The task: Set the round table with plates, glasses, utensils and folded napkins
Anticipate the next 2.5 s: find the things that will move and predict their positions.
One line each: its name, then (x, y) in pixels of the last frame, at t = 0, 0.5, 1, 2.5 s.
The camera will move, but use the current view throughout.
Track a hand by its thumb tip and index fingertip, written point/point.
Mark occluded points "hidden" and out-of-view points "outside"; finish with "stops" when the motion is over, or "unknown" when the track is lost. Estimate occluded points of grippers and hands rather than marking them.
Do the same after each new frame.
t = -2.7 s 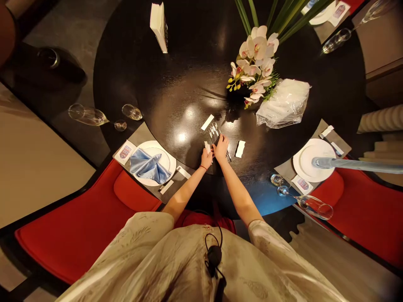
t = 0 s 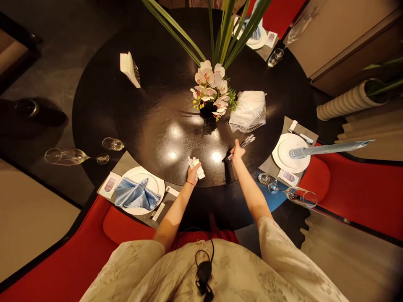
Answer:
bundle of black chopsticks: (239, 148) (250, 126) (262, 180) outside
plastic bag of white napkins: (248, 111) (247, 108) (227, 189) outside
bunch of small white packets: (196, 167) (181, 192) (177, 223) outside
left hand: (201, 163)/(199, 162) (185, 187)/(183, 186) (180, 217)/(182, 216) outside
right hand: (236, 139)/(236, 146) (247, 123)/(246, 123) (248, 178)/(256, 189) outside

